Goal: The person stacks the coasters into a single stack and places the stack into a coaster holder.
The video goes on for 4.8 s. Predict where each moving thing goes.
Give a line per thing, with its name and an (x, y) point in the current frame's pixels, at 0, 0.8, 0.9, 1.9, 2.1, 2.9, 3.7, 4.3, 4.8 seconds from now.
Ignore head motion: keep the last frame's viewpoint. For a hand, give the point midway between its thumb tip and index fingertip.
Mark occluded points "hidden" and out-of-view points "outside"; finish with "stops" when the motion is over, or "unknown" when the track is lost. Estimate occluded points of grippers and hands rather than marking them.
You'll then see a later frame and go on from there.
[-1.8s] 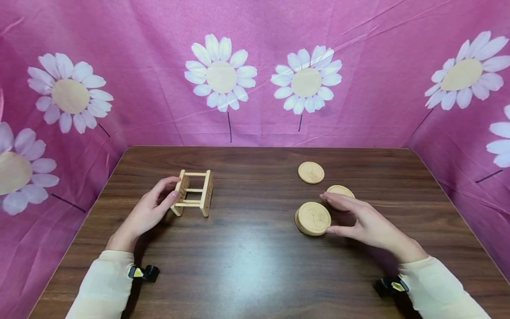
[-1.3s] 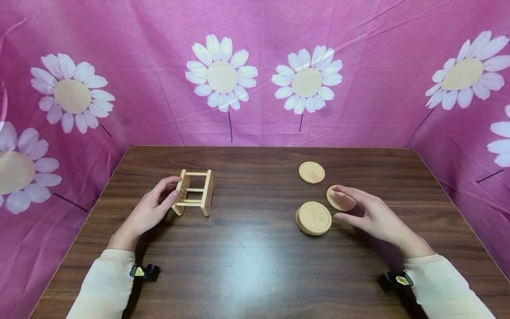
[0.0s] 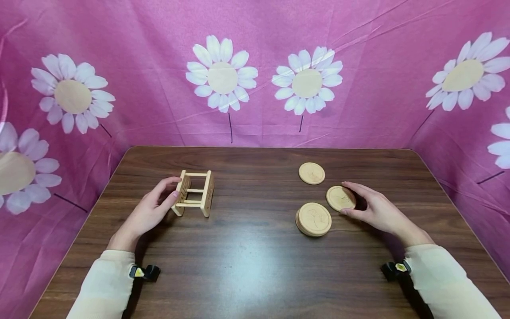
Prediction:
round wooden coaster: (341, 198) (341, 197) (341, 198) (342, 199) (343, 199) (341, 202) (334, 206) (327, 210) (323, 214)
right hand: (349, 199) (349, 199) (349, 199) (350, 201) (352, 201) (349, 204) (342, 208) (336, 213) (332, 216)

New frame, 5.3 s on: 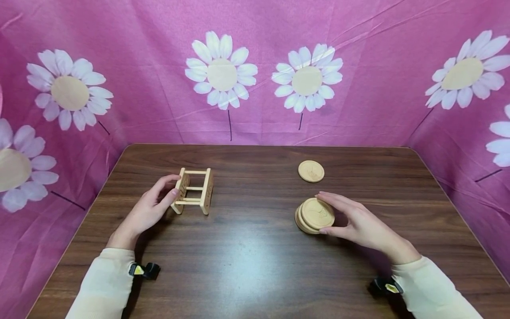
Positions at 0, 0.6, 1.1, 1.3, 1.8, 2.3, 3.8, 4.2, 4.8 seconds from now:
right hand: (326, 216) (325, 217) (326, 214) (327, 208) (332, 195) (331, 188) (324, 173) (323, 172) (319, 171)

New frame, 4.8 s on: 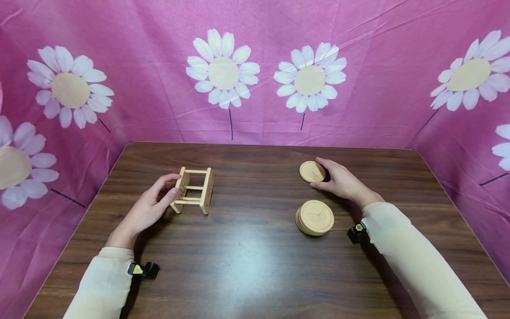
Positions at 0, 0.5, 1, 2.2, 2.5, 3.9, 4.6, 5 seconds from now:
round wooden coaster: (312, 171) (312, 171) (314, 174) (325, 179) (327, 180) (330, 193) (326, 204) (323, 208)
right hand: (321, 171) (321, 171) (323, 173) (333, 179) (336, 180) (340, 195) (337, 208) (333, 212)

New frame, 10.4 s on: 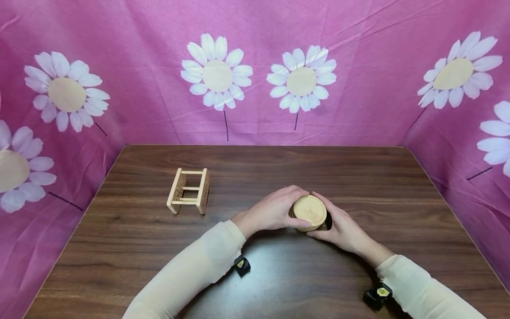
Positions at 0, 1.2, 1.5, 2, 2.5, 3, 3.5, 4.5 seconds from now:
round wooden coaster: (309, 210) (301, 201) (298, 198) (292, 193) (285, 192) (270, 197) (242, 195) (187, 183)
stack of round wooden coasters: (308, 214) (304, 206) (302, 204) (301, 198) (296, 197) (280, 199) (253, 196) (198, 183)
left hand: (316, 212) (304, 202) (300, 199) (296, 194) (288, 193) (273, 200) (244, 196) (190, 183)
right hand: (317, 214) (318, 212) (318, 209) (319, 201) (312, 199) (297, 200) (267, 195) (214, 180)

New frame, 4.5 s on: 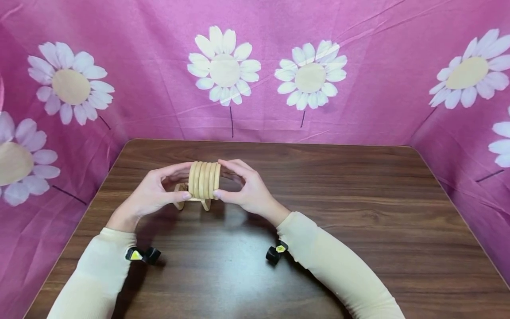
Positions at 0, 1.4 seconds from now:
round wooden coaster: (193, 180) (175, 176)
stack of round wooden coasters: (204, 180) (188, 176)
left hand: (196, 180) (179, 176)
right hand: (220, 177) (200, 173)

